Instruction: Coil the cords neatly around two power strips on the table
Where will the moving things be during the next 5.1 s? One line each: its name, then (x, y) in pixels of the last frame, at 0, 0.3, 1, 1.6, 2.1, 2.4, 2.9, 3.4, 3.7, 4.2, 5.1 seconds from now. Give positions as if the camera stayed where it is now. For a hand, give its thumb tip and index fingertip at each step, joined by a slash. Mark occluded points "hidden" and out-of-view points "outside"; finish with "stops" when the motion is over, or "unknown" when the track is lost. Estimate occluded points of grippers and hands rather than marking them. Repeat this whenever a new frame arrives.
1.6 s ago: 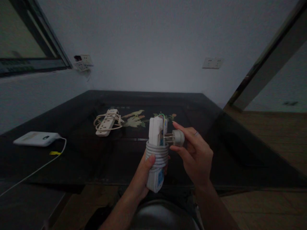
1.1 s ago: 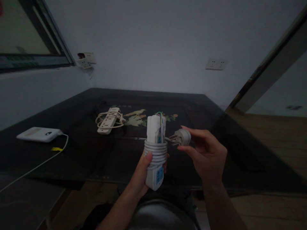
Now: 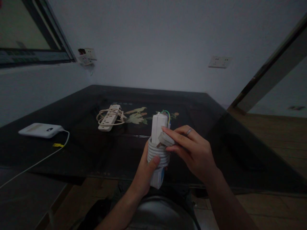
white power strip with blue sockets: (158, 151) (159, 151) (161, 154) (160, 149) (161, 151) (158, 151) (163, 156) (162, 158) (162, 160) (163, 156) (162, 157)
left hand: (158, 154)/(156, 138) (159, 154)/(155, 137) (173, 170)/(156, 137) (171, 160)/(156, 133) (172, 163)/(158, 134) (169, 162)/(161, 137) (161, 170)/(173, 159) (166, 169)/(167, 153) (167, 173)/(168, 154) (151, 163)/(170, 156) (161, 163)/(168, 154)
right hand: (167, 147)/(163, 129) (167, 147)/(161, 129) (165, 148)/(156, 132) (163, 137)/(157, 129) (162, 143)/(152, 136) (163, 138)/(153, 125) (166, 135)/(156, 130) (166, 136)/(156, 135) (167, 141)/(156, 138) (174, 136)/(163, 121) (167, 143)/(158, 133)

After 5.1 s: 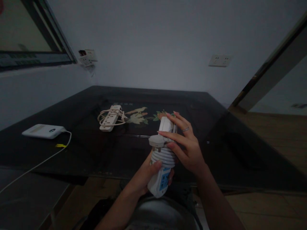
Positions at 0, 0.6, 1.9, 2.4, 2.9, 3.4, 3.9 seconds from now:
white power strip with blue sockets: (163, 156) (162, 157) (157, 148) (166, 143) (170, 141) (201, 115) (197, 121)
left hand: (161, 161)/(168, 152) (165, 161)/(167, 155) (153, 151)/(161, 145) (158, 147)/(160, 141) (163, 146)/(164, 138) (168, 154)/(170, 145) (170, 158)/(174, 151)
right hand: (168, 142)/(159, 132) (166, 142)/(155, 136) (158, 170)/(156, 160) (163, 165)/(171, 149) (172, 160)/(177, 142) (203, 124)/(207, 118) (202, 126)/(204, 122)

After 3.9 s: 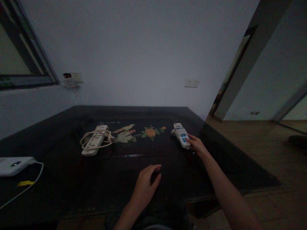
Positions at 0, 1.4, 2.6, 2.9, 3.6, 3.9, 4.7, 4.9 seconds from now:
white power strip with cream cord: (96, 140) (96, 140) (97, 138) (97, 138) (141, 142) (143, 148) (142, 162) (142, 163)
left hand: (159, 175)/(162, 167) (159, 175)/(162, 166) (102, 142)/(85, 128) (99, 141)/(86, 128) (139, 146)/(137, 137) (142, 156)/(139, 145) (141, 168)/(133, 151) (136, 162)/(135, 148)
right hand: (185, 139)/(187, 135) (188, 137)/(191, 130) (171, 150)/(168, 150) (172, 149)/(169, 149) (156, 146)/(154, 141) (155, 153)/(154, 144) (158, 165)/(158, 154) (157, 167)/(159, 154)

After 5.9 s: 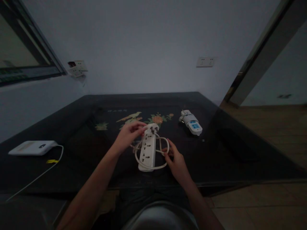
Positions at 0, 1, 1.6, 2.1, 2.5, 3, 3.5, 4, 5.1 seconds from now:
white power strip with cream cord: (148, 149) (148, 148) (148, 148) (148, 147) (148, 148) (148, 148) (152, 140) (162, 128) (155, 133)
left hand: (146, 129)/(147, 128) (125, 125)/(125, 121) (126, 125)/(127, 123) (126, 124)/(127, 123) (126, 125)/(127, 123) (126, 124)/(127, 123) (121, 121)/(118, 117) (129, 125)/(129, 123) (135, 135)/(138, 131)
right hand: (165, 154)/(166, 140) (165, 153)/(166, 140) (171, 149)/(167, 142) (169, 152)/(164, 146) (172, 148)/(167, 142) (150, 139)/(151, 137) (154, 133)/(153, 129) (166, 123)/(164, 117) (158, 128)/(156, 121)

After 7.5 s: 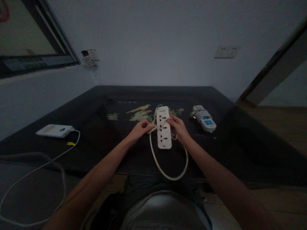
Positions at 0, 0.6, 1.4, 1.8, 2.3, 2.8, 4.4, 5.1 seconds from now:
white power strip with cream cord: (164, 127) (163, 127) (159, 129) (157, 132) (157, 132) (158, 133) (157, 134) (154, 131)
left hand: (154, 126)/(150, 128) (150, 125)/(149, 126) (149, 129)/(150, 124) (150, 134)/(150, 128) (150, 132)/(147, 127) (152, 129)/(147, 129) (157, 116)/(157, 115) (153, 115)/(153, 115)
right hand: (167, 121)/(166, 116) (167, 121)/(166, 116) (163, 123)/(162, 118) (173, 117)/(172, 124) (169, 129)/(167, 131) (168, 127)/(167, 128) (160, 130)/(159, 129) (170, 131)/(165, 124)

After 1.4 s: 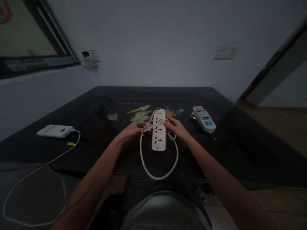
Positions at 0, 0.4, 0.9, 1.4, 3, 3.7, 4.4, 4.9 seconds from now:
left hand: (150, 129)/(151, 125) (150, 134)/(150, 128) (151, 132)/(147, 127) (153, 129)/(147, 129) (158, 117)/(158, 116) (153, 115)/(153, 115) (151, 115)/(151, 115) (150, 115)/(150, 115)
right hand: (163, 124)/(162, 118) (173, 117)/(172, 124) (170, 129)/(167, 131) (168, 127)/(168, 128) (161, 130)/(159, 129) (170, 131)/(166, 125) (172, 126)/(171, 127) (187, 115)/(188, 113)

